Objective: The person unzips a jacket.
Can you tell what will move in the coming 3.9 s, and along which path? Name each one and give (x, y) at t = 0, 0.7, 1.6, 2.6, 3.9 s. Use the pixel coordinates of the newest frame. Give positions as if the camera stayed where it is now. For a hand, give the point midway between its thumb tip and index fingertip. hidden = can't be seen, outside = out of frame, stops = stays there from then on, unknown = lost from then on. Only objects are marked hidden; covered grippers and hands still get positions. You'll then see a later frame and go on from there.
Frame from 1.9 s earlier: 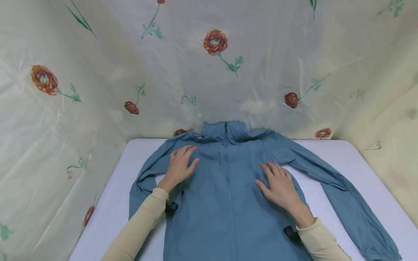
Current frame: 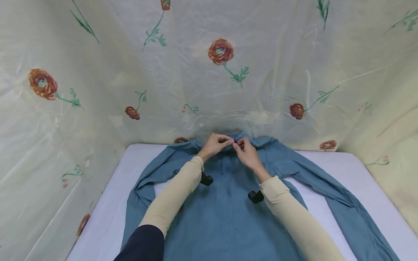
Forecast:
left hand: (240, 141) (239, 136) (236, 133) (235, 131) (227, 127)
right hand: (241, 143) (239, 140) (237, 142) (237, 142) (233, 146)

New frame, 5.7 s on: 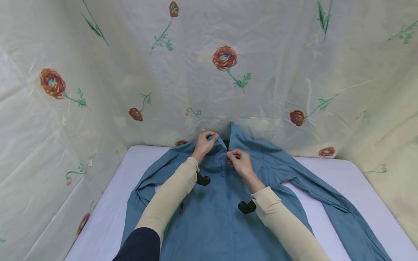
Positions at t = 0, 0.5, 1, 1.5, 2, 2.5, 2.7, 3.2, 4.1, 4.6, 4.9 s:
left hand: (226, 135) (223, 134) (235, 146) (230, 144) (230, 143) (229, 143) (228, 143) (226, 142) (235, 162) stops
right hand: (234, 152) (234, 154) (234, 154) (234, 155) (234, 158) (235, 161) (234, 163) (234, 167) (235, 169) stops

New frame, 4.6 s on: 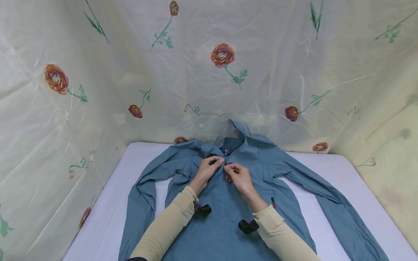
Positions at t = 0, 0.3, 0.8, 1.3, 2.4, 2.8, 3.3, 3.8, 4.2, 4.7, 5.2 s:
left hand: (231, 157) (230, 156) (228, 154) (228, 154) (226, 154) (225, 154) (224, 152) (232, 166) (230, 173) (227, 169) (226, 167)
right hand: (232, 165) (232, 167) (231, 171) (232, 175) (231, 184) (231, 187) (231, 191) (232, 188) (231, 183) (230, 186) (230, 188)

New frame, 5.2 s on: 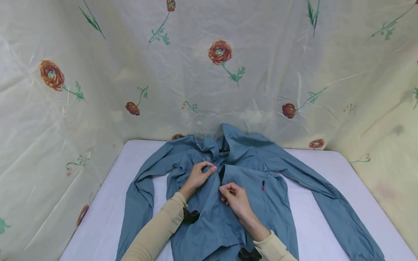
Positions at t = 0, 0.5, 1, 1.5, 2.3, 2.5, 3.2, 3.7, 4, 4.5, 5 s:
left hand: (224, 164) (221, 163) (226, 170) (226, 176) (221, 171) (221, 171) (218, 170) (210, 166) (207, 165) (210, 163) (223, 191)
right hand: (227, 185) (227, 187) (227, 186) (227, 184) (226, 189) (226, 190) (225, 196) (223, 203) (224, 203) (225, 201) (228, 202)

